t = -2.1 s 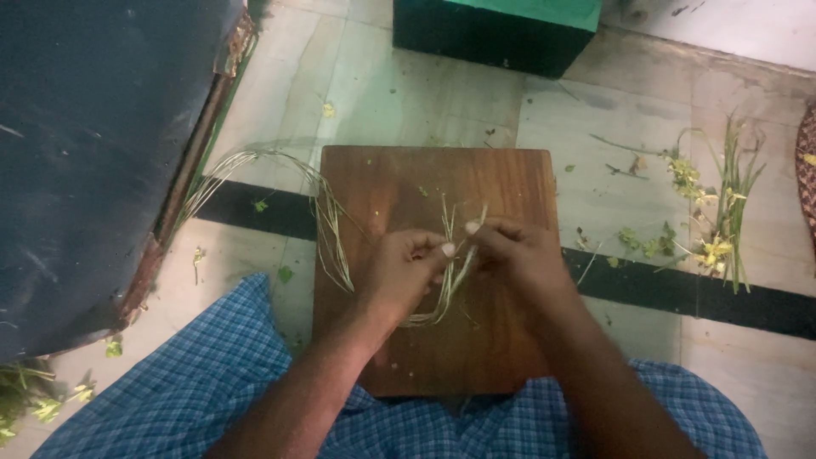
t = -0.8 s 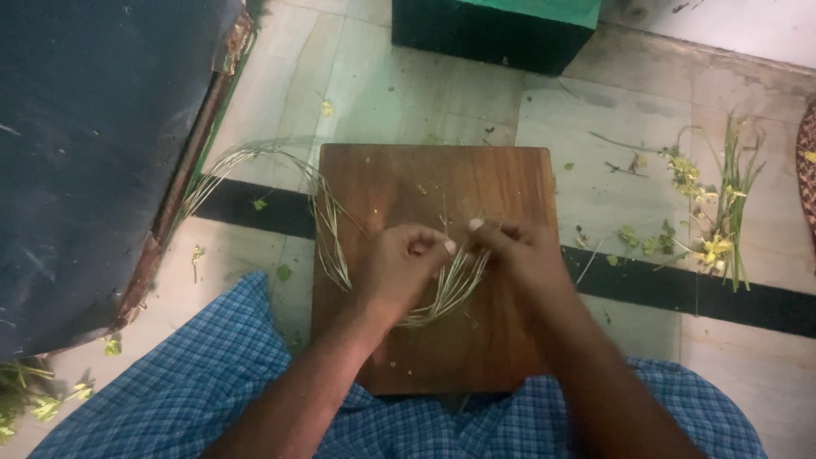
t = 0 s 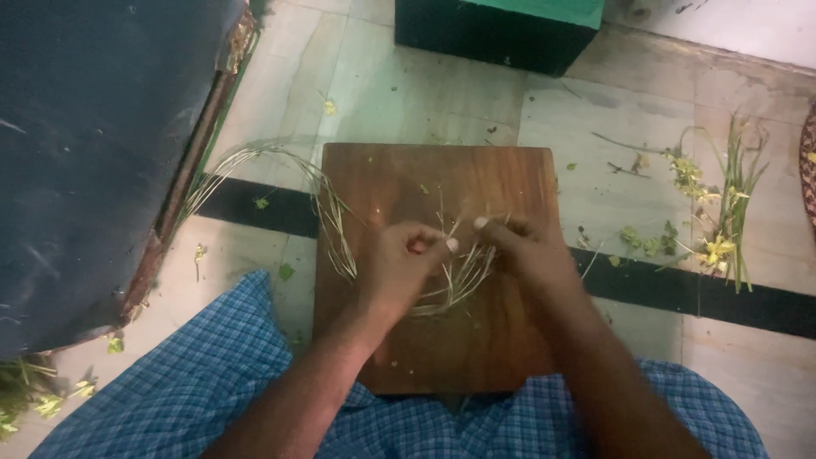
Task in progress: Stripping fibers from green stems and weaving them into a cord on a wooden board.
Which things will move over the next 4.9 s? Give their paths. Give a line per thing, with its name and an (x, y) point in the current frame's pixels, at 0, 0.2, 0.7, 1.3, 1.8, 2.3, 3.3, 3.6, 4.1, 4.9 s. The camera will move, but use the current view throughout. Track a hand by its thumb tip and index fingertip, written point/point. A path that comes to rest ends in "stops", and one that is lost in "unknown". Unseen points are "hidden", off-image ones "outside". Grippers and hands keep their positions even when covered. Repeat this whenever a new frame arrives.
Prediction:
left hand: (452, 244)/(445, 245) (454, 248)/(449, 251) (458, 255)/(453, 259) (433, 231)/(435, 230) (441, 234)/(440, 242) (449, 257)/(448, 250) (445, 235)/(436, 247) (442, 225)/(445, 236) (442, 232)/(446, 234) (431, 227)/(436, 229)
right hand: (482, 225)/(477, 233) (469, 225)/(465, 235) (463, 231)/(461, 244) (475, 229)/(470, 239) (478, 221)/(481, 204) (453, 243)/(445, 198) (477, 220)/(488, 191) (444, 252)/(441, 230) (450, 239)/(446, 228) (435, 236)/(434, 221)

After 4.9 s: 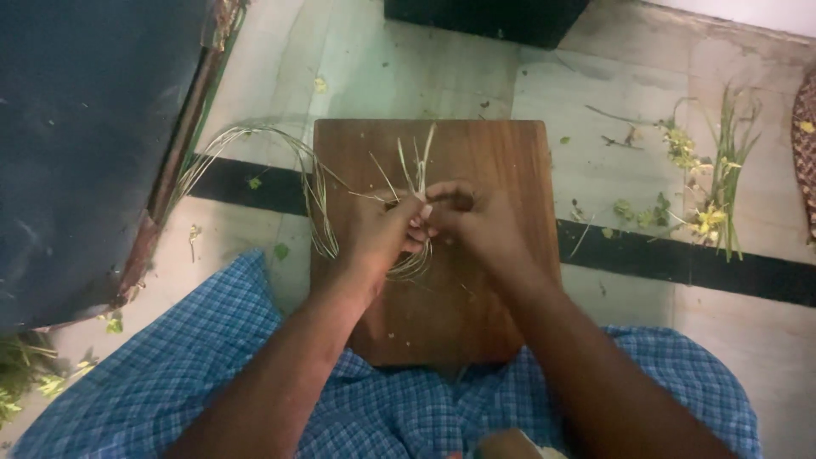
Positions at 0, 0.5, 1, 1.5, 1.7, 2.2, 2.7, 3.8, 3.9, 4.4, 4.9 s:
bundle of pale plant fibers: (329, 251) (331, 243) (341, 247) (350, 252) (347, 252) (344, 253) (342, 253) (347, 254) (347, 250) (347, 248) (350, 237)
left hand: (423, 202)/(429, 205) (413, 194)/(419, 199) (425, 205)/(428, 205) (448, 214)/(447, 227) (442, 217)/(446, 222) (439, 210)/(442, 218) (441, 211)/(445, 215) (447, 224)/(446, 235) (445, 220)/(446, 231) (445, 213)/(441, 230) (443, 214)/(440, 230)
right hand: (428, 212)/(427, 197) (446, 65)/(443, 71) (446, 127)/(447, 129) (455, 218)/(453, 209) (452, 235)/(447, 221) (461, 219)/(462, 205) (457, 215)/(455, 209) (457, 213)/(452, 214) (470, 205)/(463, 209) (477, 195)/(468, 197) (478, 195)/(471, 203)

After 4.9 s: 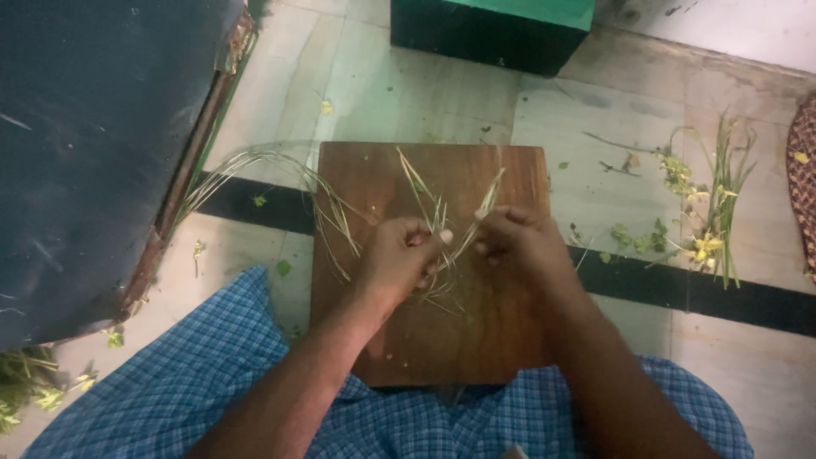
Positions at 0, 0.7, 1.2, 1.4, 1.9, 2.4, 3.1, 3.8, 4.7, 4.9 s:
bundle of pale plant fibers: (353, 258) (355, 254) (355, 255) (354, 257) (357, 255) (355, 249) (357, 246) (355, 246) (358, 247) (362, 241)
left hand: (447, 236)/(443, 252) (453, 250)/(449, 257) (450, 239)/(447, 246) (451, 239)/(446, 242) (455, 246)/(453, 247) (447, 237)/(444, 249) (446, 237)/(443, 240) (442, 229)/(440, 241) (444, 239)/(441, 225) (463, 240)/(445, 206)
right hand: (482, 218)/(475, 225) (457, 229)/(453, 235) (464, 218)/(459, 228) (461, 224)/(454, 224) (466, 222)/(458, 231) (449, 233)/(445, 237) (461, 223)/(454, 237) (482, 211)/(474, 224) (465, 221)/(456, 233) (484, 205)/(468, 216)

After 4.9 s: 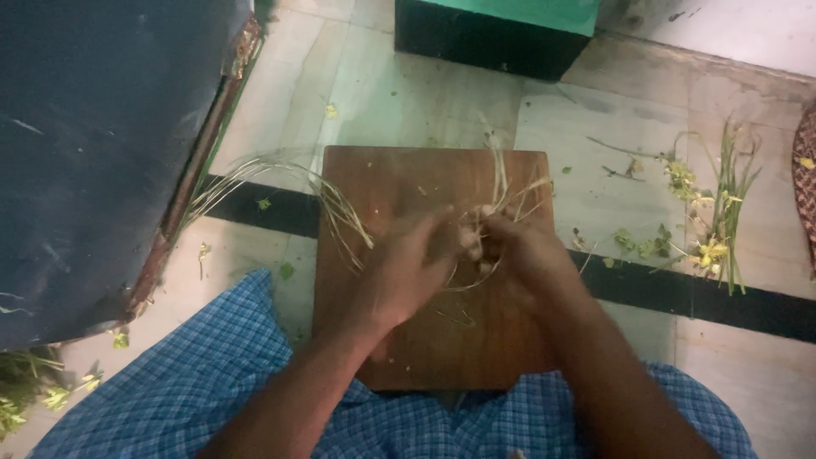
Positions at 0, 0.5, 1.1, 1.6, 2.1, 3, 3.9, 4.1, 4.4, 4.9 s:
bundle of pale plant fibers: (366, 244) (361, 254) (370, 254) (366, 260) (423, 235) (419, 286) (432, 302) (433, 301) (441, 270) (442, 237)
left hand: (466, 244)/(449, 210) (465, 304)/(450, 255) (409, 283)/(421, 263) (417, 288)/(420, 272) (357, 263)/(356, 257) (307, 268)/(325, 237) (400, 322)/(421, 296) (394, 306)/(412, 300) (420, 278)/(432, 254) (392, 232)/(389, 246)
right hand: (487, 209)/(472, 220) (560, 181)/(543, 183) (557, 210)/(567, 190) (445, 304)/(456, 240) (542, 262)/(539, 250) (432, 366)/(442, 273) (457, 347)/(443, 302) (454, 330)/(449, 309) (464, 292)/(465, 290) (493, 277)/(492, 255)

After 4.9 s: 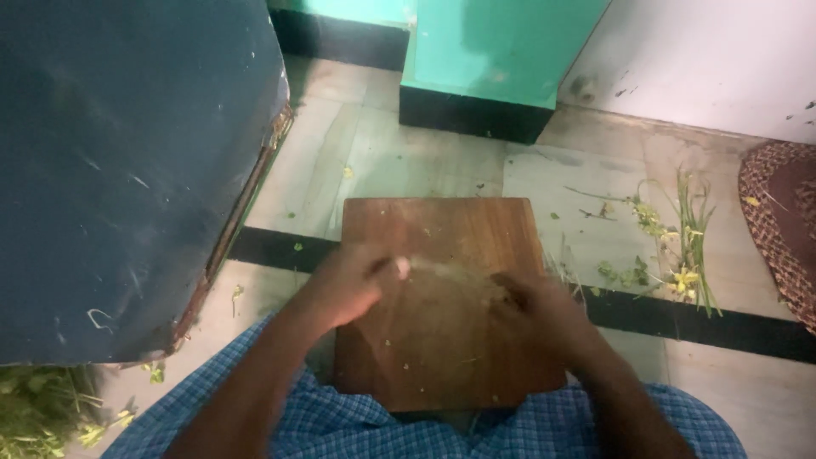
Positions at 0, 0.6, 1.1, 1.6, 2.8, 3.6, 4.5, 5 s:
bundle of pale plant fibers: (446, 272) (438, 195) (410, 264) (409, 264) (435, 260) (454, 266) (450, 239) (453, 251)
left hand: (406, 267)/(403, 280) (404, 248)/(425, 257) (369, 222)/(375, 231) (342, 200)/(357, 230) (395, 215)/(395, 207) (428, 284)/(436, 272) (425, 249)/(448, 261) (441, 256)/(456, 273)
right hand: (492, 304)/(490, 286) (446, 283)/(418, 300) (420, 313)/(416, 328) (431, 308)/(421, 327) (463, 301)/(459, 304) (470, 278)/(465, 281) (471, 257)/(454, 273) (468, 253)/(444, 258)

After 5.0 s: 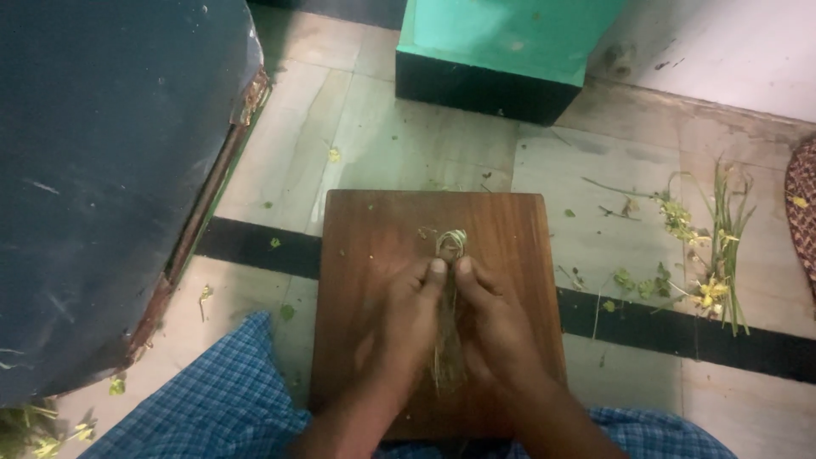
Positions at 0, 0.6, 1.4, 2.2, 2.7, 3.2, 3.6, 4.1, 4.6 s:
bundle of pale plant fibers: (450, 255) (444, 284) (448, 281) (434, 279) (413, 283) (432, 278) (417, 262) (432, 279) (417, 275)
left hand: (435, 261)/(453, 278) (443, 272)/(454, 287) (449, 301)/(459, 288) (436, 296)/(448, 290) (404, 269)/(424, 276) (432, 289)/(441, 280) (428, 266)/(435, 276) (425, 296)/(449, 269) (431, 266)/(437, 289)
right hand: (467, 259)/(439, 262) (490, 275)/(479, 228) (491, 259)/(473, 265) (477, 272)/(466, 273) (468, 271)/(459, 241) (462, 270)/(452, 272) (457, 274)/(450, 250) (473, 278)/(466, 289) (462, 278)/(454, 267)

